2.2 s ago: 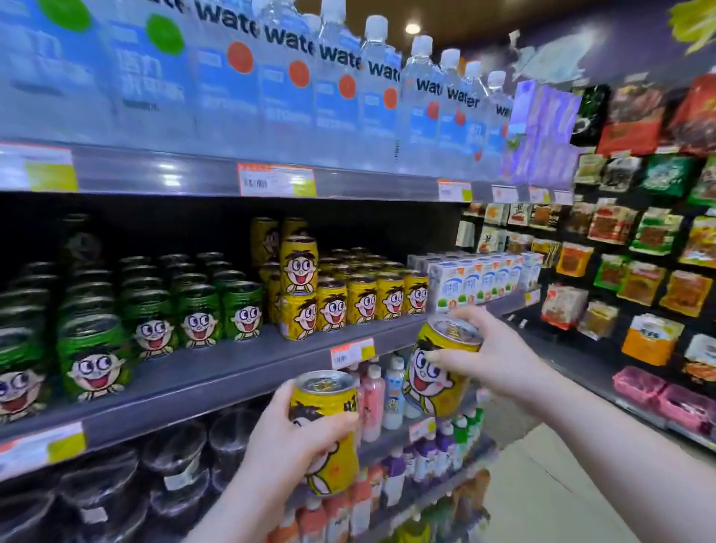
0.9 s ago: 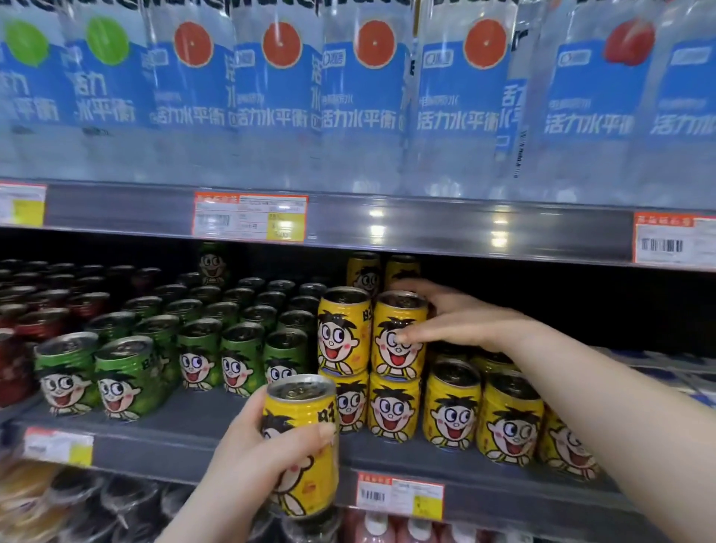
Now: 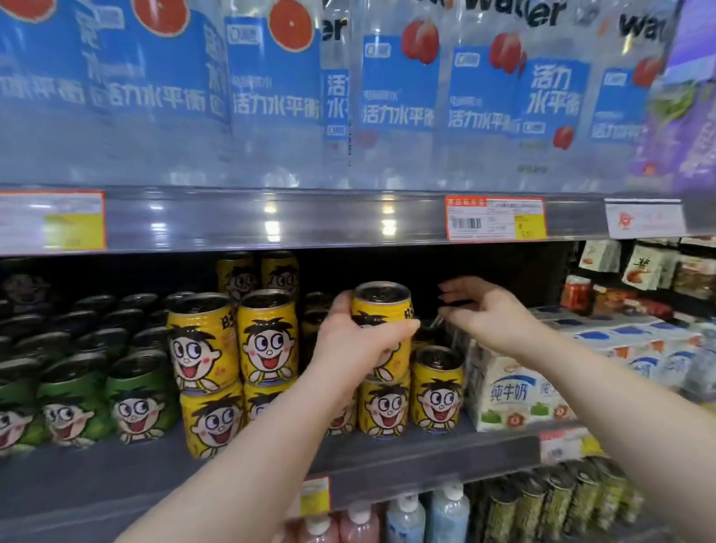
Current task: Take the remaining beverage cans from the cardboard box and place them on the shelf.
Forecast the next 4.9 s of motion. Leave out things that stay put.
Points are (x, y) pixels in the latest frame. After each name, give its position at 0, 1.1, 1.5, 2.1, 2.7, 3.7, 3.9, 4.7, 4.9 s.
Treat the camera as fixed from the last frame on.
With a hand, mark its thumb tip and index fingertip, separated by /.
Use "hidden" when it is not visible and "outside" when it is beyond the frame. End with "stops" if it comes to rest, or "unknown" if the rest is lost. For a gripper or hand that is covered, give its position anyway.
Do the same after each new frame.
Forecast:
yellow cartoon-face can: (383, 330) (385, 329) (335, 331) (337, 331) (333, 328) hidden hidden hidden hidden
left hand: (416, 324)/(378, 293) (291, 301)/(270, 270) (286, 314)/(273, 286) (286, 316)/(271, 283) (272, 304)/(234, 264) unknown
right hand: (438, 311)/(436, 287) (370, 333)/(389, 281) (317, 337)/(336, 285) (317, 352)/(338, 298) (327, 330)/(350, 262) unknown

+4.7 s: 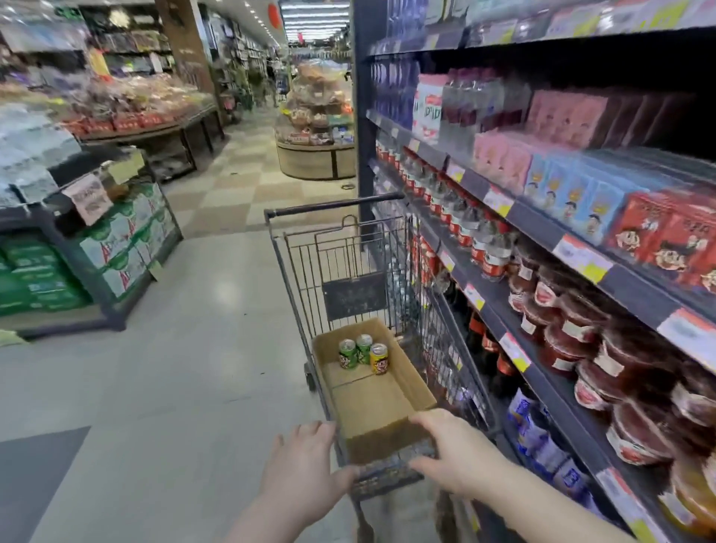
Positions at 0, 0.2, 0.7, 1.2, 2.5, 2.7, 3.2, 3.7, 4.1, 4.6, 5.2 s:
yellow cartoon-face can: (379, 359) (379, 359) (379, 359) (379, 359) (381, 336) (391, 323) (433, 321) outside hidden hidden hidden
green cartoon-face can: (348, 354) (348, 354) (348, 354) (348, 354) (353, 337) (360, 321) (387, 299) (463, 528) hidden hidden hidden
left hand: (363, 458)/(342, 418) (353, 411)/(336, 384) (361, 344)/(355, 328) (366, 350)/(351, 343) (365, 338)/(349, 331) (372, 319)/(357, 312) (406, 300)/(396, 283) outside/(519, 513) unknown
right hand: (405, 454)/(405, 411) (386, 399)/(387, 369) (386, 341)/(392, 328) (381, 345)/(381, 335) (374, 341)/(381, 325) (380, 329)/(393, 312) (419, 320)/(446, 308) outside unknown

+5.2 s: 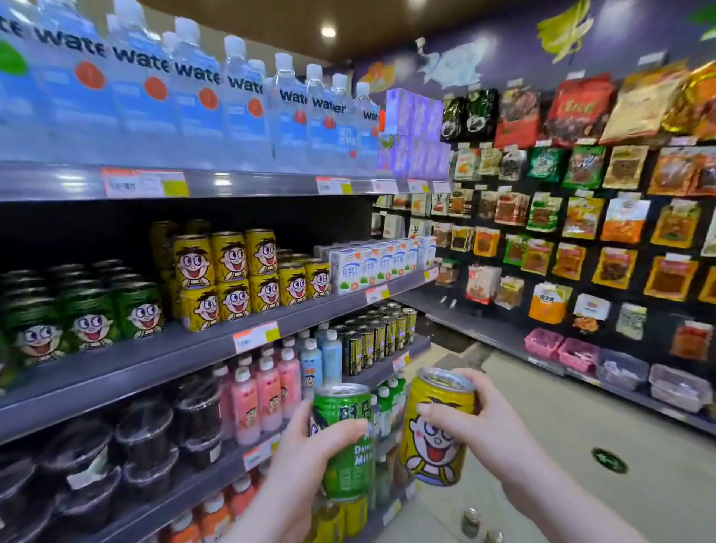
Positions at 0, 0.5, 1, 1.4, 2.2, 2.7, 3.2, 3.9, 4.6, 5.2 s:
yellow cartoon-face can: (437, 427) (360, 271) (302, 243) (292, 249) stops
green cartoon-face can: (342, 440) (332, 307) (292, 297) (271, 299) (280, 304) (217, 321) (84, 328) (80, 332) (46, 341) (45, 343)
left hand: (374, 446)/(353, 399) (349, 308)/(324, 296) (305, 294)/(276, 286) (284, 288)/(255, 288) (293, 299)/(266, 292) (235, 309)/(196, 310) (104, 323)/(73, 313) (45, 316)/(22, 299) outside outside
right hand: (408, 415)/(434, 377) (350, 264)/(355, 246) (294, 238)/(299, 224) (283, 244)/(287, 229) (296, 241)/(303, 218) (264, 295)/(265, 289) (174, 330)/(174, 325) (58, 334)/(92, 302) (43, 343)/(54, 311) (39, 342)/(60, 309)

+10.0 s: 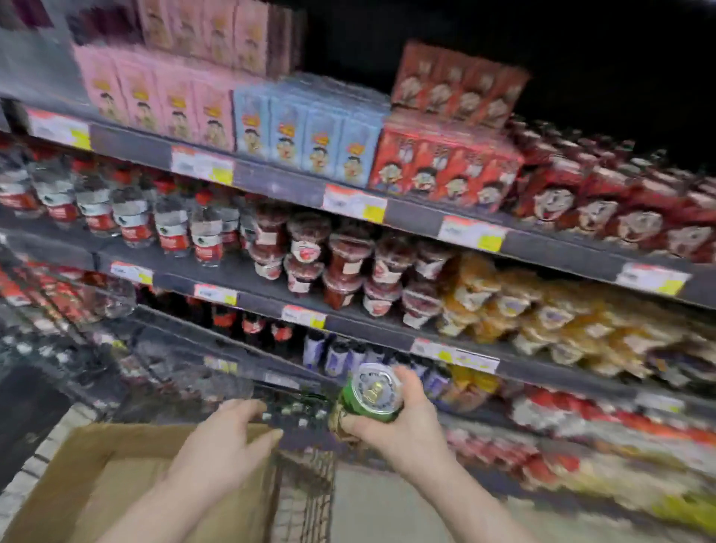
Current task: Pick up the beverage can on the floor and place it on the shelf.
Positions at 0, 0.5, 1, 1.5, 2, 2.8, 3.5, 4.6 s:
green cartoon-face can: (367, 405) outside outside outside outside outside outside hidden
left hand: (284, 424)/(274, 397) outside outside outside outside outside outside outside
right hand: (342, 422)/(372, 381) outside outside outside outside outside outside outside

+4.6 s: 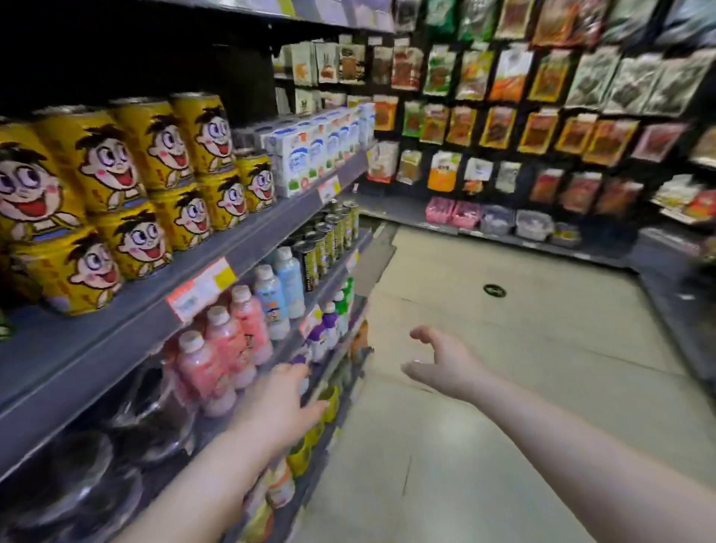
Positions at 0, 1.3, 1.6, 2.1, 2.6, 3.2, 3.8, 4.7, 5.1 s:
green cartoon-face can: (416, 370) (416, 370) (416, 370) (416, 370) (416, 370) (416, 369) (426, 304) (462, 244) (490, 249)
yellow cartoon-face can: (435, 378) (435, 378) (435, 378) (435, 378) (435, 378) (437, 375) (449, 304) (471, 232) (478, 228)
left hand: (331, 398)/(312, 374) (461, 299)/(445, 295) (443, 288)/(429, 286) (434, 335)/(421, 331) (424, 367)/(407, 356) (421, 373)/(413, 362) (437, 306)/(424, 296) (477, 235)/(445, 234) (506, 229)/(465, 233)
right hand: (398, 364)/(408, 332) (498, 295)/(497, 289) (473, 291)/(473, 288) (455, 334)/(453, 331) (441, 373)/(438, 362) (436, 377)/(436, 367) (445, 304)/(447, 292) (474, 231)/(469, 217) (486, 227)/(471, 210)

